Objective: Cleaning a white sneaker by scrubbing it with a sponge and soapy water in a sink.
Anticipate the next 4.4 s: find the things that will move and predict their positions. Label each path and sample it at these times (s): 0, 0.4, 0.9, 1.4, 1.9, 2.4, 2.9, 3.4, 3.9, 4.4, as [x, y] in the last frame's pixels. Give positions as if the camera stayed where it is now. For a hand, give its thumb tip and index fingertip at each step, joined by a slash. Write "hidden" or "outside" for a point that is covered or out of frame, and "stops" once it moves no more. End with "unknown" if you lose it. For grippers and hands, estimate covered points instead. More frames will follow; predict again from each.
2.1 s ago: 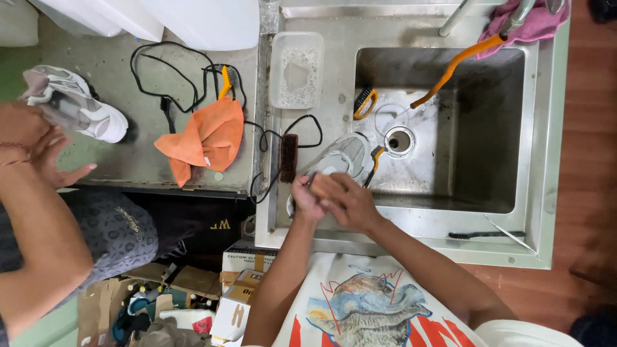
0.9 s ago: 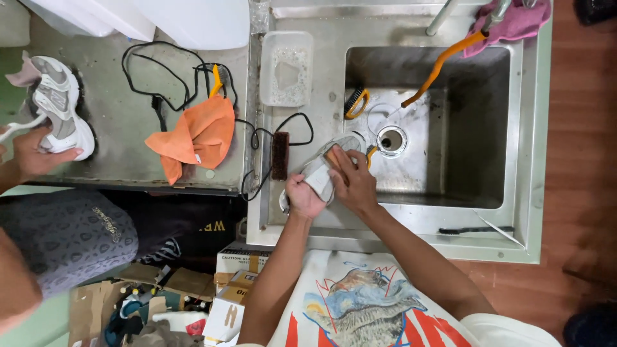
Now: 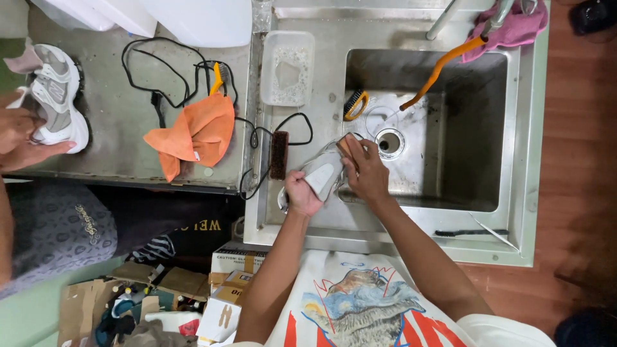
white and grey sneaker: [323, 172] [323, 171] [322, 178] [323, 168] [326, 169] [325, 168] [314, 170] [311, 176] [321, 165] [327, 164]
light wooden scrub brush: [347, 147] [344, 157] [330, 156] [331, 158] [379, 150] [392, 150] [280, 69] [302, 140] [316, 175] [318, 174]
left hand: [303, 170]/[324, 157] [335, 186]/[334, 169] [330, 189]/[334, 186] [331, 189]/[335, 178] [328, 173]/[322, 165] [317, 168]/[318, 166] [316, 173]/[314, 168] [317, 180]/[315, 173] [330, 194]/[327, 167] [331, 192]/[327, 164]
right hand: [343, 160]/[346, 136] [341, 171]/[341, 148] [329, 176]/[318, 166] [333, 173]/[324, 159] [376, 160]/[383, 138] [394, 150]/[401, 135] [285, 74]/[283, 71] [306, 147]/[298, 124] [320, 186]/[316, 166] [323, 184]/[318, 164]

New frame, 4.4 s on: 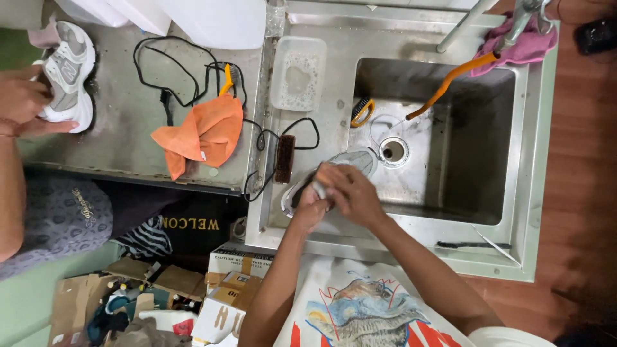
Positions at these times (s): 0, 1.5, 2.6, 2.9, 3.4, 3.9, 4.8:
white and grey sneaker: [333, 171] [338, 174] [335, 173] [334, 169] [329, 186] [328, 179] [339, 173]
light wooden scrub brush: [325, 180] [350, 181] [353, 157] [348, 162] [330, 164] [328, 155] [333, 177]
left hand: [335, 198]/[332, 171] [324, 160]/[342, 168] [319, 159]/[339, 162] [324, 169]/[335, 162] [328, 184]/[334, 174] [328, 187]/[327, 169] [336, 186]/[334, 198]
right hand: [329, 190]/[325, 171] [347, 194]/[348, 172] [350, 172]/[351, 152] [350, 173]/[350, 150] [334, 175]/[323, 157] [327, 172]/[320, 152] [337, 185]/[333, 164]

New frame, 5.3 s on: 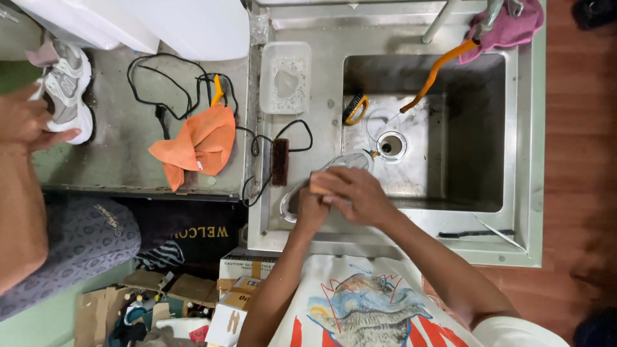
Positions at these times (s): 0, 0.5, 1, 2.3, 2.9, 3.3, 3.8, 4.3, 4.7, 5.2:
white and grey sneaker: [330, 176] [328, 180] [326, 191] [334, 187] [332, 176] [328, 179] [326, 174] [352, 156] [379, 132] [353, 160]
light wooden scrub brush: [322, 184] [334, 184] [340, 176] [382, 174] [329, 200] [338, 183] [333, 196] [415, 189] [411, 169] [394, 138]
left hand: [328, 193]/[332, 191] [335, 189]/[330, 195] [334, 192]/[334, 195] [340, 181]/[342, 189] [311, 173]/[327, 175] [310, 176]/[326, 176] [289, 173]/[322, 171] [275, 178]/[344, 153] [299, 172]/[367, 140] [273, 206]/[337, 164]
right hand: [325, 196]/[315, 180] [336, 194]/[329, 178] [338, 192]/[336, 180] [380, 183]/[386, 163] [331, 208]/[327, 189] [335, 199]/[332, 181] [336, 209]/[333, 190] [400, 185]/[423, 179] [409, 160]/[410, 155] [391, 139]/[396, 126]

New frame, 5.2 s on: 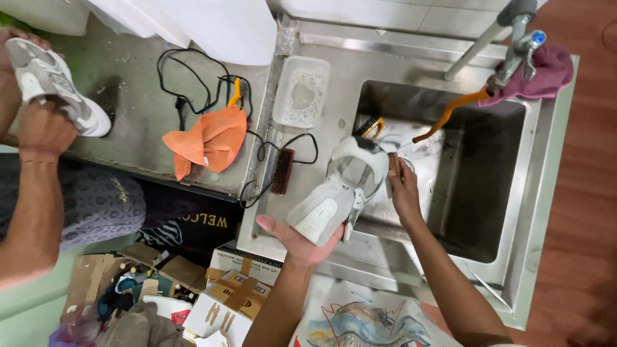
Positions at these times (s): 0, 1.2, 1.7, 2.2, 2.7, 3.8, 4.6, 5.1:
white and grey sneaker: [342, 188] [315, 186] [319, 188] [323, 190] [320, 189] [309, 184] [299, 187] [294, 185]
light wooden scrub brush: [394, 169] [326, 202] [319, 204] [334, 189] [316, 209] [302, 211] [318, 185] [302, 233]
left hand: [257, 218]/[326, 189] [302, 203]/[317, 194] [300, 202]/[320, 186] [304, 207]/[323, 184] [296, 205]/[316, 183] [274, 171]/[293, 166] [266, 174]/[282, 168] [259, 175]/[276, 167]
right hand: [391, 170]/[400, 157] [323, 217]/[319, 197] [323, 213]/[319, 194] [331, 204]/[329, 186] [319, 213]/[316, 193] [307, 219]/[301, 205] [313, 206]/[309, 191] [306, 235]/[300, 221]

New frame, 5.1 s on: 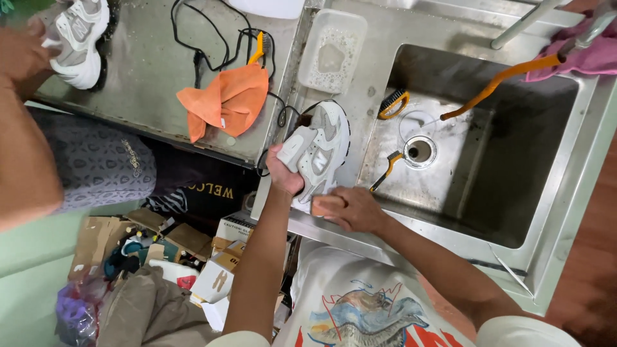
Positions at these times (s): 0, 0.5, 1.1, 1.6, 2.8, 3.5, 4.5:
white and grey sneaker: [318, 154] [320, 155] [318, 157] [332, 155] [338, 148] [342, 145] [345, 151]
light wooden scrub brush: [327, 205] [335, 178] [332, 203] [369, 158] [350, 192] [343, 165] [351, 189]
left hand: [283, 141]/[300, 134] [286, 141]/[304, 133] [285, 142]/[302, 134] [306, 147]/[321, 137] [319, 149]/[343, 151] [305, 149]/[342, 152] [299, 145]/[352, 147]
right hand: [331, 207]/[325, 193] [331, 200]/[331, 181] [332, 209]/[330, 191] [366, 161]/[373, 140] [347, 203]/[345, 181] [340, 181]/[337, 159] [345, 199]/[344, 177]

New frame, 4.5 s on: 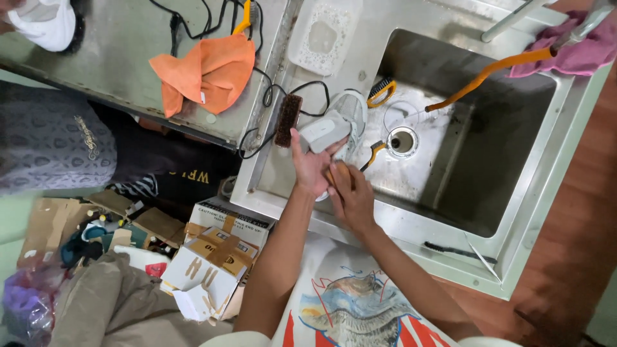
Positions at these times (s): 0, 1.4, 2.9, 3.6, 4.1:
white and grey sneaker: [335, 135] [320, 135] [318, 129] [320, 126] [324, 133]
light wooden scrub brush: [338, 175] [324, 153] [328, 124] [329, 133] [351, 105]
left hand: [287, 126]/[342, 132] [287, 106]/[317, 114] [258, 109]/[327, 115] [267, 109]/[330, 112] [284, 107]/[332, 111]
right hand: [331, 186]/[332, 163] [340, 162]/[321, 150] [325, 151]/[313, 138] [331, 148]/[326, 134] [340, 118]/[339, 103]

